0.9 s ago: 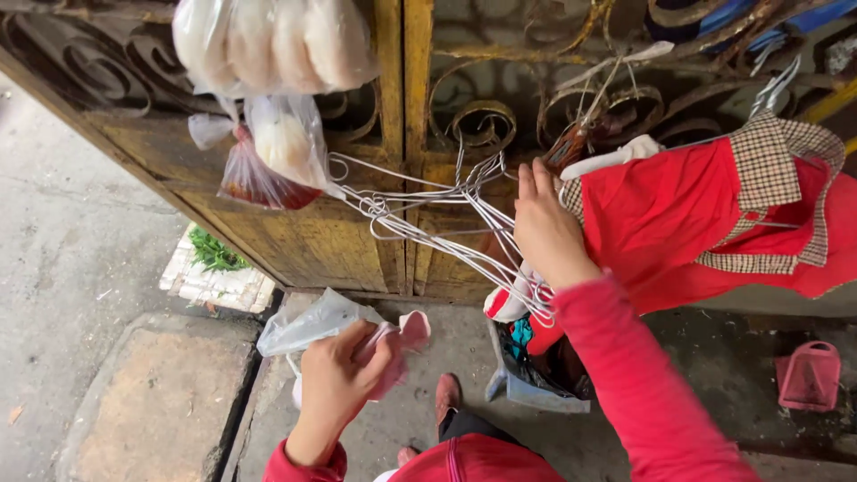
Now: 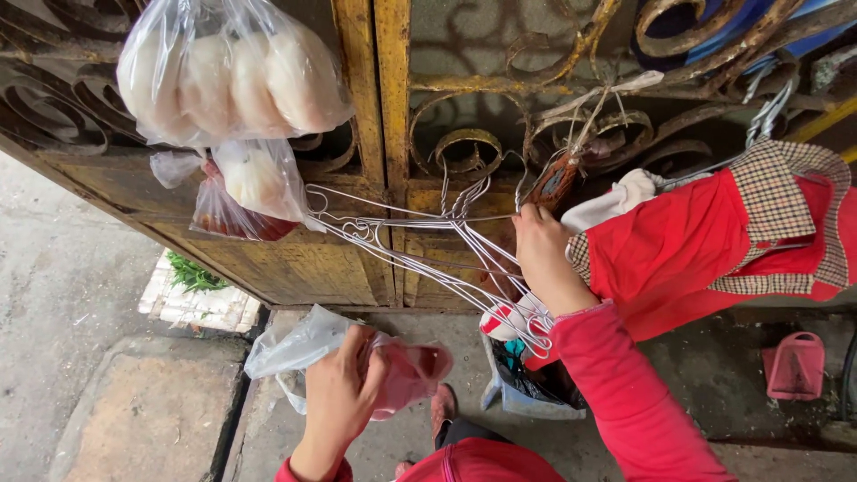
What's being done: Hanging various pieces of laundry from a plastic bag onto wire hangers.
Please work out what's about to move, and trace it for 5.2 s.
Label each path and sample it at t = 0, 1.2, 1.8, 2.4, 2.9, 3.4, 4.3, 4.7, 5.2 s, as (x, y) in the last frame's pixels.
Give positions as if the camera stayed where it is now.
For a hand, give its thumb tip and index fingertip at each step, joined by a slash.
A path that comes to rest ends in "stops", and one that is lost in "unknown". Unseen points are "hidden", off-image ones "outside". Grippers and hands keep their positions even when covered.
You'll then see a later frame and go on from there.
pale pink printed shirt: (402, 371) outside outside outside outside (598, 449) outside (649, 481) outside
white wire hanger: (442, 218) (558, 444) outside outside outside outside outside (761, 479) (621, 435)
left hand: (378, 351)/(372, 339) (374, 405)/(382, 377) (540, 427)/(534, 411) outside (700, 458)/(708, 426) (596, 396)/(582, 386) outside outside/(726, 462) (552, 418)/(555, 403)
right hand: (514, 218)/(523, 220) (613, 462)/(590, 447) outside outside outside outside outside outside/(684, 478) outside

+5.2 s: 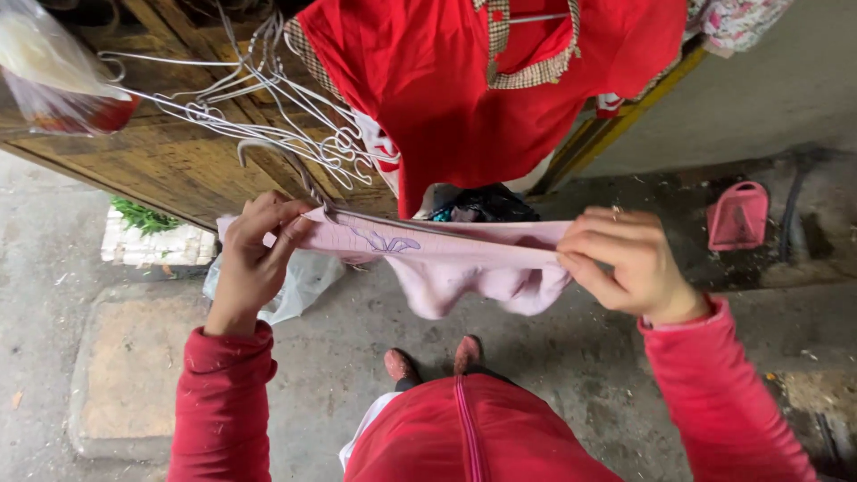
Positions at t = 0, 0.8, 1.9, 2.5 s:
pale pink printed shirt: (435, 261) (405, 238) (485, 38) (416, 107)
white wire hanger: (355, 218) (437, 166) outside hidden
left hand: (309, 223)/(312, 209) (246, 178)/(244, 163) (341, 13)/outside (479, 181)/(492, 135)
right hand: (561, 253)/(566, 250) (567, 200)/(563, 179) outside (516, 163)/(508, 127)

